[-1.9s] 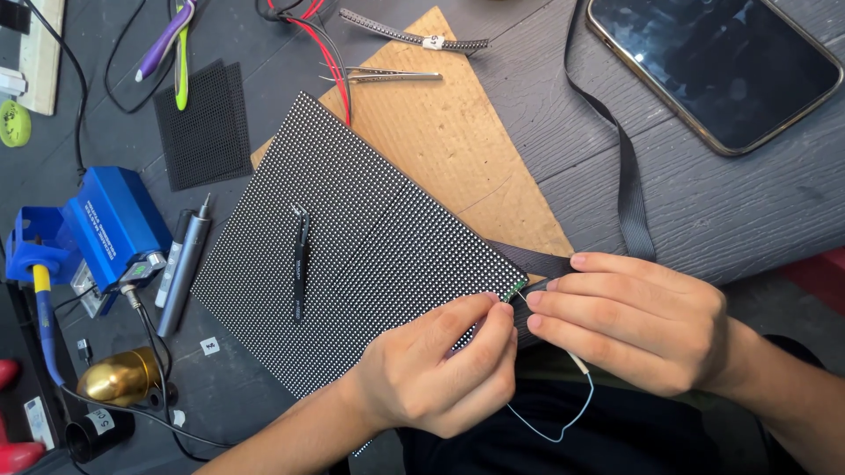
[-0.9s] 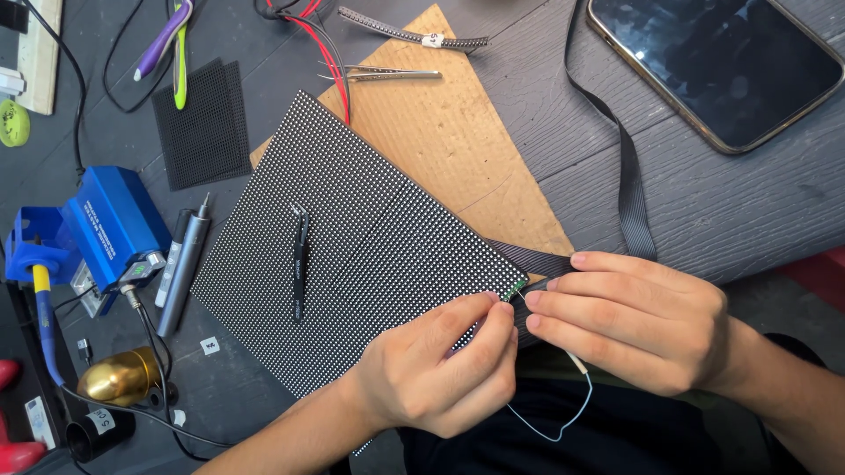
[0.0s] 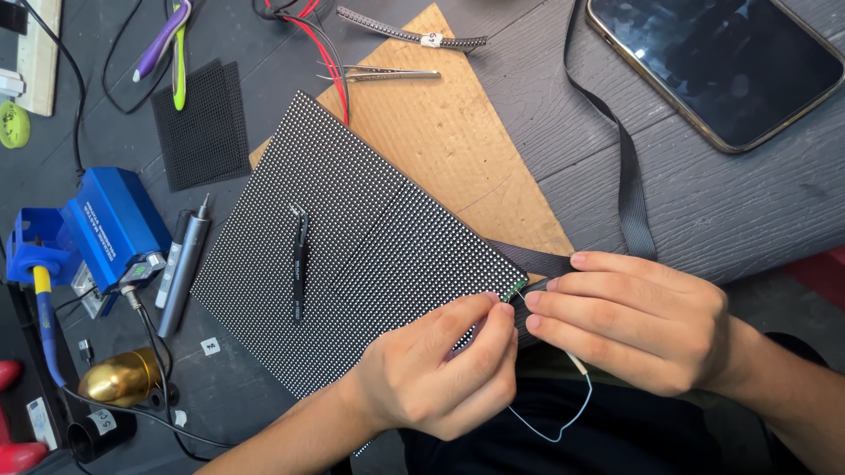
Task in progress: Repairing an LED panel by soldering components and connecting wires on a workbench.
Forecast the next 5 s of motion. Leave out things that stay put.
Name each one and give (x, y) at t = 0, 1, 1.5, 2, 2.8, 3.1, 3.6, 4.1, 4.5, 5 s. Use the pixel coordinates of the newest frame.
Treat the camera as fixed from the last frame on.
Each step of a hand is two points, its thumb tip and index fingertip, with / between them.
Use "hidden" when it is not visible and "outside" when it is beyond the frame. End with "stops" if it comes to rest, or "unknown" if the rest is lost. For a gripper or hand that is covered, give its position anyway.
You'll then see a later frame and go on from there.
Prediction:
thin light-blue jumper wire with probe tips: (557, 439) (555, 436) (556, 437) (557, 437) (558, 437) (557, 438) (559, 436) (534, 424) (521, 410) (525, 400)
left hand: (507, 335)/(509, 336) (508, 335)/(501, 348) (508, 332)/(503, 343) (508, 334)/(502, 342) (507, 332)/(507, 341) (508, 335)/(507, 340) (508, 332)/(506, 342) (486, 338)/(492, 339) (476, 332)/(484, 338) (480, 326)/(486, 332)

